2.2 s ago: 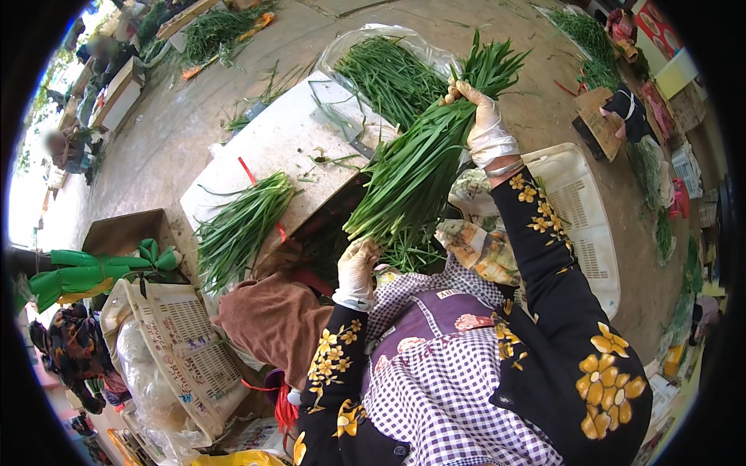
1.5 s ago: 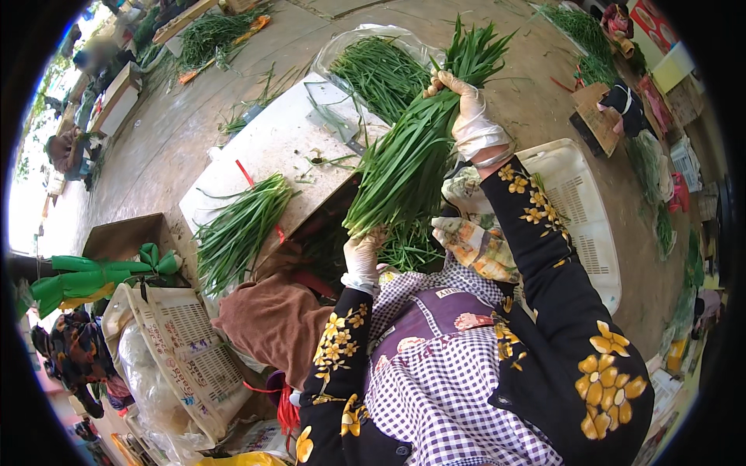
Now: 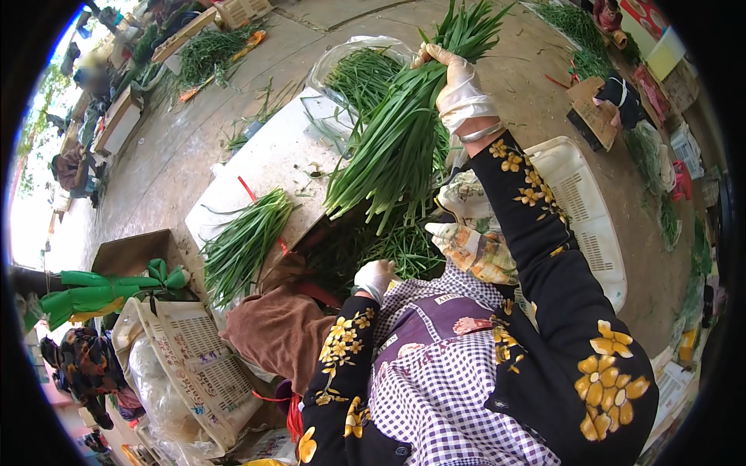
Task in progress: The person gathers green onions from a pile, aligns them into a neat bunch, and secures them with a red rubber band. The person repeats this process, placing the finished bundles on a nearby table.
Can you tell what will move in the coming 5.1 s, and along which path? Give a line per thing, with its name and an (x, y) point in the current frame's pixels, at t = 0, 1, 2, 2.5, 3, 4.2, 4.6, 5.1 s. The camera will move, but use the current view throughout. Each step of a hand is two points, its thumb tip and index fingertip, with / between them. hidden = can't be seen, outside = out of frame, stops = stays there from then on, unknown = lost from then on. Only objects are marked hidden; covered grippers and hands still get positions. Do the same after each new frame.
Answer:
bunch of green onions: (402, 126) (390, 132) (391, 150) (425, 169) (434, 174) (442, 164) (433, 172) (425, 182)
left hand: (394, 266)/(387, 268) (409, 239)/(397, 221) (348, 231)/(360, 213) (359, 235)/(366, 222) (364, 244)/(374, 225) (374, 219)/(369, 211) (356, 213)/(358, 218) (354, 215)/(352, 213)
right hand: (429, 44)/(426, 57) (412, 52)/(408, 61) (436, 68)/(422, 72) (495, 83)/(483, 80) (510, 79)/(503, 78) (512, 76)/(503, 74) (499, 82)/(490, 81) (484, 87)/(473, 85)

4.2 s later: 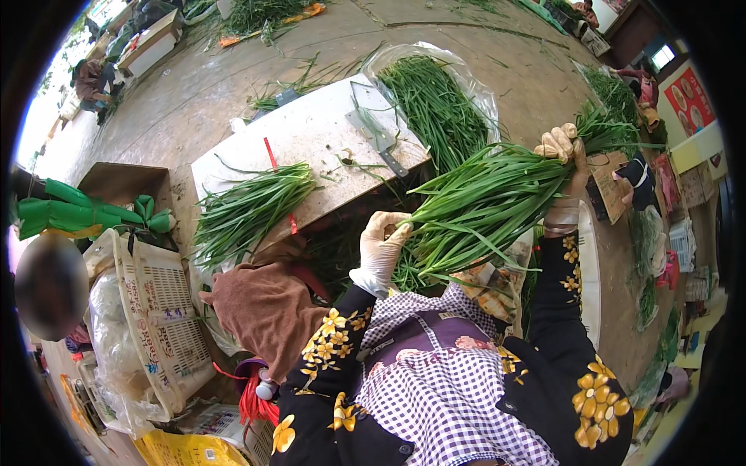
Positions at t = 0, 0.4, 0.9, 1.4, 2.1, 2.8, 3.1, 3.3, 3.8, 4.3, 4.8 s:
bunch of green onions: (495, 196) (487, 200) (476, 206) (467, 209) (485, 195) (490, 196) (485, 197) (463, 178) (331, 201) (306, 227) (289, 243)
left hand: (407, 224)/(404, 216) (393, 214)/(393, 218) (390, 215)/(387, 211) (390, 221)/(392, 217) (364, 251)/(365, 251) (368, 253)/(371, 229) (375, 272)/(351, 233) (432, 261)/(394, 185) (319, 180)/(325, 169) (240, 205)/(248, 198) (203, 223)/(211, 227)
right hand: (582, 142)/(575, 138) (570, 143)/(562, 139) (557, 142)/(548, 137) (547, 142)/(535, 136) (562, 136)/(551, 132) (556, 135)/(544, 128) (539, 135)/(524, 124) (458, 163)/(445, 146) (358, 192)/(357, 131) (379, 249)/(378, 235) (388, 326)/(384, 322)

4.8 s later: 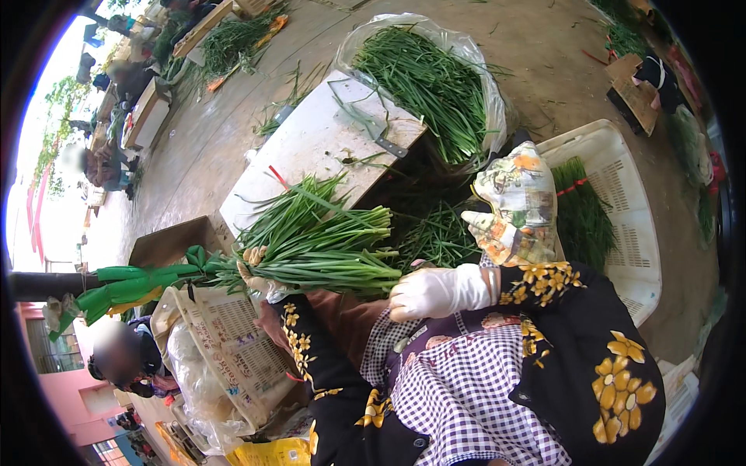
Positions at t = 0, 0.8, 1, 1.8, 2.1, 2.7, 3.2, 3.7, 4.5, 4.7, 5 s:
bunch of green onions: (317, 254) (308, 258) (309, 260) (306, 262) (307, 262) (310, 266) (313, 263) (301, 264) stops
left hand: (236, 262)/(244, 263) (230, 274)/(238, 274) (231, 278)/(237, 279) (234, 279)/(237, 277) (235, 278)/(236, 276) (239, 281)/(240, 277) (241, 278)/(243, 277) (235, 294)/(233, 287) (240, 288)/(241, 281) stops
right hand: (409, 316)/(403, 313) (385, 281)/(385, 271) (421, 269)/(424, 254) (421, 242)/(423, 234) (369, 243)/(370, 246) (364, 259)/(361, 256) (380, 256)/(375, 258) (423, 241)/(426, 225) (379, 279)/(374, 283) (422, 256)/(423, 248) (360, 243)/(352, 247)

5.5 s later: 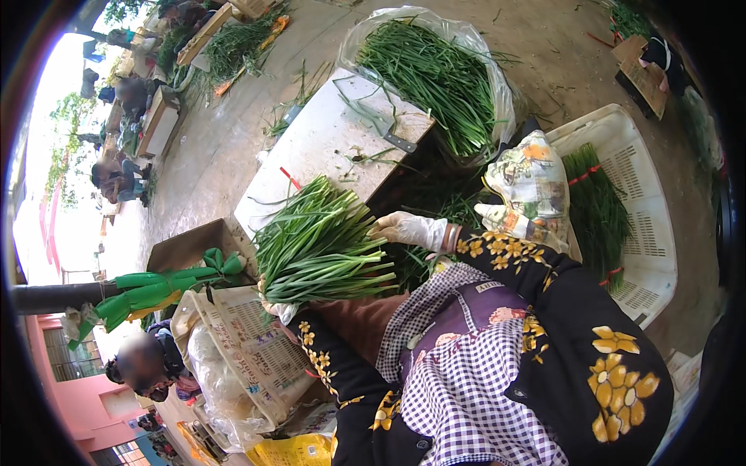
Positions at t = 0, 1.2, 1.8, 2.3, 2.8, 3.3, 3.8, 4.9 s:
bunch of green onions: (317, 259) (316, 274) (317, 299) (314, 301) (309, 300) (308, 305) (312, 306) (318, 310)
left hand: (258, 287)/(259, 279) (250, 292)/(252, 294) (239, 305)/(239, 306) (239, 309)/(238, 309) (236, 311)/(235, 310) (236, 314)/(234, 312) (238, 320)/(234, 317) (246, 336)/(238, 329)
right hand: (374, 237)/(369, 236) (398, 246)/(402, 249) (382, 269)/(379, 262) (375, 279)/(360, 265) (427, 262)/(424, 262) (381, 300)/(369, 290) (372, 249)/(371, 228) (409, 244)/(412, 244)

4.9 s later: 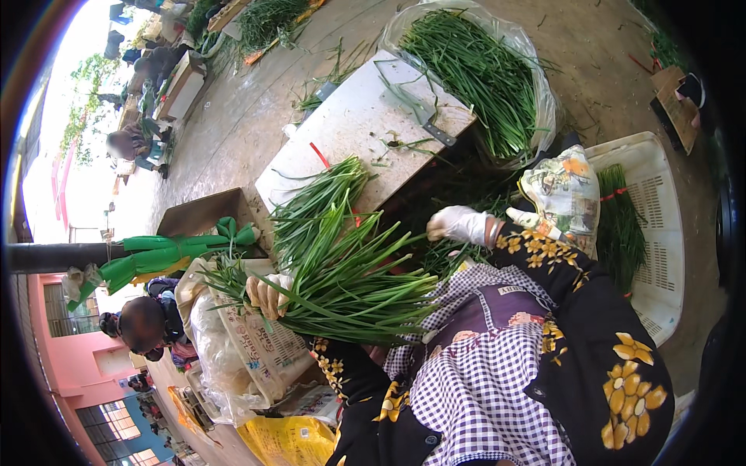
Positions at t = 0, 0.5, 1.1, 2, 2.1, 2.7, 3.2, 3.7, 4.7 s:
bunch of green onions: (340, 291) (348, 291) (353, 294) (356, 302) (356, 302) (355, 303) (356, 305) (347, 306) (347, 303)
left hand: (262, 309)/(254, 301) (267, 311)/(262, 303) (262, 311)/(260, 308) (260, 323)/(262, 318) (260, 323)/(262, 318) (261, 320)/(265, 317) (263, 313)/(266, 313) (252, 324)/(259, 322) (256, 308)/(260, 305)
right hand: (437, 237)/(439, 237) (375, 209)/(372, 214) (448, 203)/(454, 193) (392, 205)/(382, 202) (383, 208)/(375, 205) (408, 210)/(401, 204) (415, 227)/(404, 223) (445, 216)/(450, 213) (387, 263)/(375, 258)

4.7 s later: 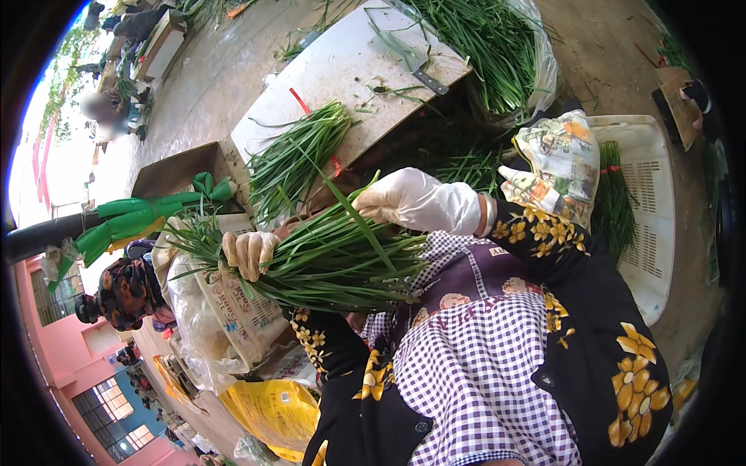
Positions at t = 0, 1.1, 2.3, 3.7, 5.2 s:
bunch of green onions: (324, 259) (309, 249) (304, 249) (307, 235) (310, 255)
left hand: (226, 267)/(230, 264) (220, 271)/(225, 266) (224, 274)/(227, 272) (231, 267)/(237, 266) (224, 285)/(227, 284)
right hand: (370, 214)/(356, 209) (399, 240)/(400, 233) (443, 239)/(447, 231) (449, 221)/(449, 216) (379, 240)/(365, 235)

